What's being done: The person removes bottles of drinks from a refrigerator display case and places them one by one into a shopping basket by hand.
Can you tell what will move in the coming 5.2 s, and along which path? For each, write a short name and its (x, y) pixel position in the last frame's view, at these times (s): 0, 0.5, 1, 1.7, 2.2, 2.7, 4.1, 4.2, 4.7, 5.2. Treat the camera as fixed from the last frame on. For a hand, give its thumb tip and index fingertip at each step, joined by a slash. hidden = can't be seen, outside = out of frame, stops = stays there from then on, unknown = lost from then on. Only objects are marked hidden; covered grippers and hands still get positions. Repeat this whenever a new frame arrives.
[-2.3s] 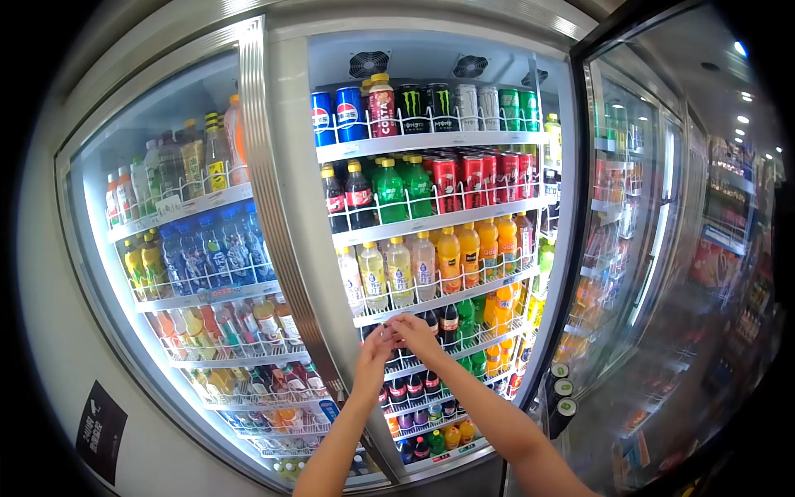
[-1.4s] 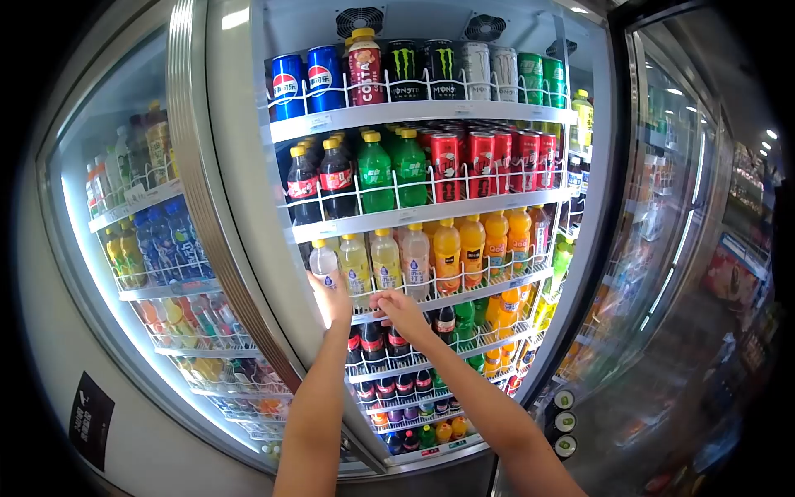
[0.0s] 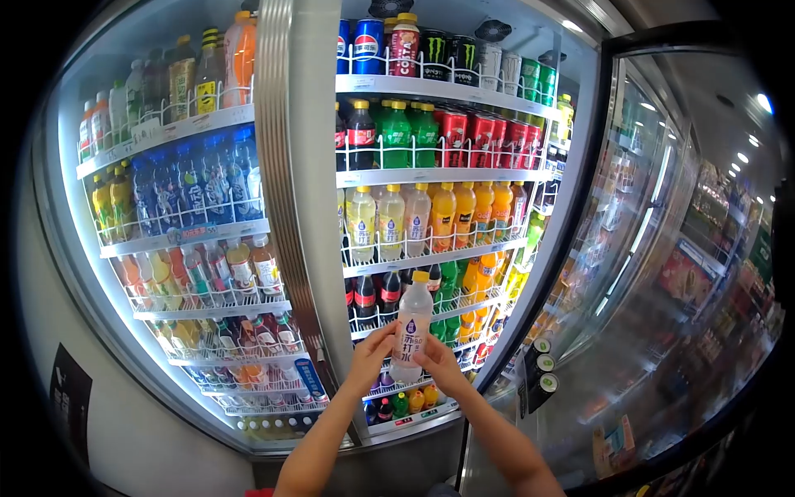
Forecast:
pale pink-label soda water bottle with yellow cap: (411, 328) (407, 359) (369, 456) outside outside outside outside stops
left hand: (392, 339)/(395, 324) (406, 397)/(390, 366) (385, 486)/(358, 462) outside outside outside outside/(271, 494) (275, 488)/(270, 481) (351, 419)/(351, 408) (389, 359)/(387, 346)
right hand: (413, 356)/(414, 333) (414, 386)/(407, 363) (388, 474)/(375, 452) outside outside outside (285, 496)/(282, 493) (284, 486)/(281, 483) (374, 380)/(364, 388) (442, 359)/(430, 359)

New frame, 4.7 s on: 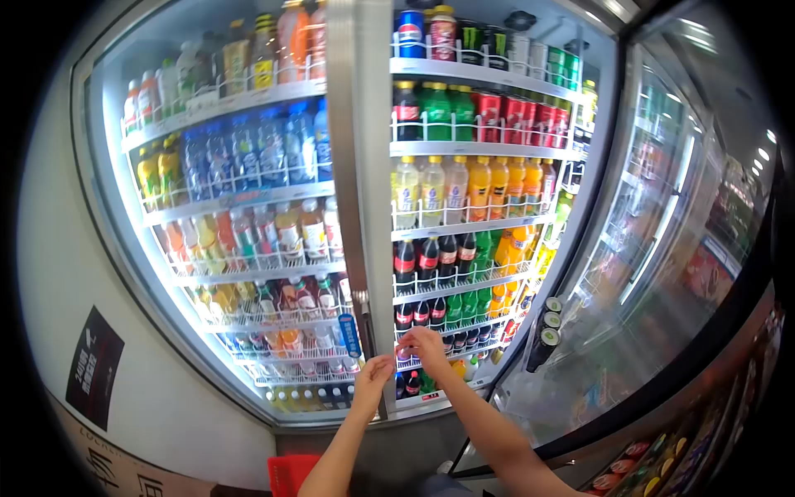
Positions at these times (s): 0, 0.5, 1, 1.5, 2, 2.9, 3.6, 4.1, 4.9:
yellow-label soda water bottle with yellow cap: (406, 191) (406, 191) (406, 191) (406, 191) (407, 183) (439, 184) (454, 257) (392, 370) (282, 482)
left hand: (390, 367)/(390, 358) (430, 308)/(428, 297) (444, 235)/(433, 223) (412, 199)/(396, 191) (420, 179)/(391, 170) (451, 194)/(431, 170) (446, 258)/(446, 245) (406, 409)/(385, 386) outside/(283, 490)
right hand: (414, 329)/(404, 339) (477, 311)/(466, 311) (485, 270)/(476, 265) (438, 222)/(432, 217) (441, 216)/(435, 211) (450, 224)/(455, 210) (456, 285)/(455, 264) (412, 399)/(399, 374) (302, 490)/(289, 477)

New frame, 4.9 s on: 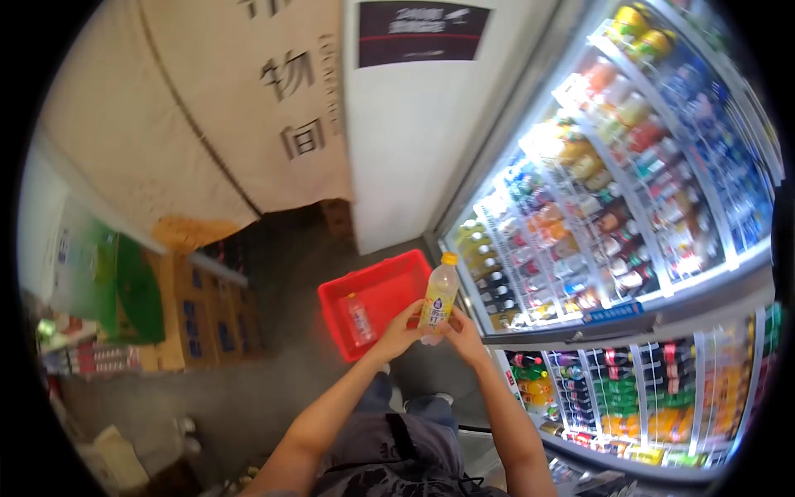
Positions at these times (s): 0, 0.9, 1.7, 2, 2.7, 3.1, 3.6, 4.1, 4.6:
yellow-label soda water bottle with yellow cap: (439, 299) (379, 304) (373, 307) stops
left hand: (432, 331)/(425, 302) (381, 319)/(376, 311) (376, 323)/(371, 320) (377, 329)/(375, 326) (550, 321)/(553, 313) (633, 374)/(634, 370) (687, 396)/(687, 392) (708, 392)/(708, 384) (729, 348)/(728, 337)
right hand: (439, 325)/(444, 303) (385, 315)/(386, 307) (381, 317)/(381, 310) (386, 317)/(388, 308) (567, 337)/(564, 325) (663, 392)/(656, 383) (681, 430)/(684, 420) (676, 447)/(679, 437) (719, 386)/(719, 378)

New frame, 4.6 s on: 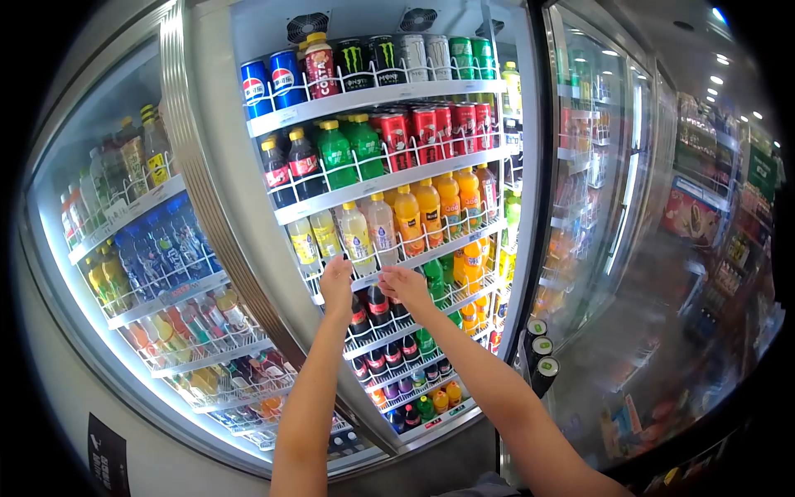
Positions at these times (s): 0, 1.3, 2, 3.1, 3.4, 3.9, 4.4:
yellow-label soda water bottle with yellow cap: (355, 237) (362, 229) (409, 307) (279, 475) (263, 496) outside outside
left hand: (347, 263)/(341, 259) (376, 231)/(351, 208) (400, 305)/(396, 289) (268, 493)/(263, 475) outside outside outside
right hand: (386, 274)/(382, 269) (380, 264)/(387, 241) (412, 337)/(415, 309) unknown

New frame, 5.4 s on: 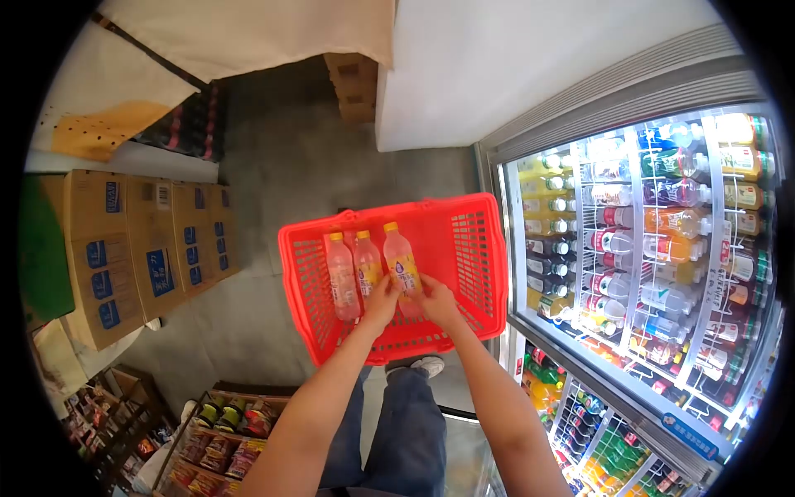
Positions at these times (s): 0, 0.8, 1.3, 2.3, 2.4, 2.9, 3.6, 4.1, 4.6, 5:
left hand: (399, 282)/(395, 275) (397, 288)/(389, 272) (398, 305)/(394, 285) (641, 494)/(648, 480) outside unknown
right hand: (412, 292)/(418, 274) (405, 289)/(409, 279) (408, 292)/(415, 280) outside/(657, 479) outside unknown

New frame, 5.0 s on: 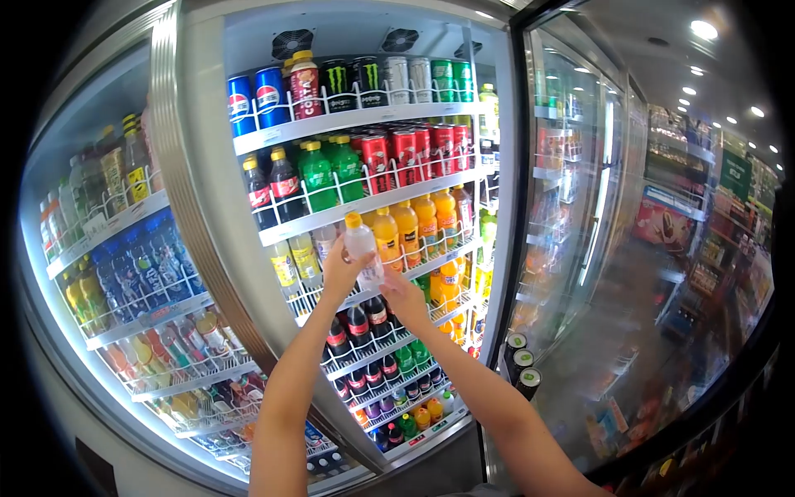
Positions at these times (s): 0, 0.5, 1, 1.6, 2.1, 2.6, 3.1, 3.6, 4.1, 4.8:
pale pink-label soda water bottle with yellow cap: (363, 252) (362, 308) (362, 375) (317, 496) outside outside outside outside stops
left hand: (368, 254)/(351, 235) (349, 306)/(350, 297) (356, 391)/(347, 373) outside outside outside outside outside outside outside
right hand: (382, 288)/(388, 270) (368, 334)/(370, 308) (377, 400)/(368, 370) outside/(321, 487) outside outside outside outside stops

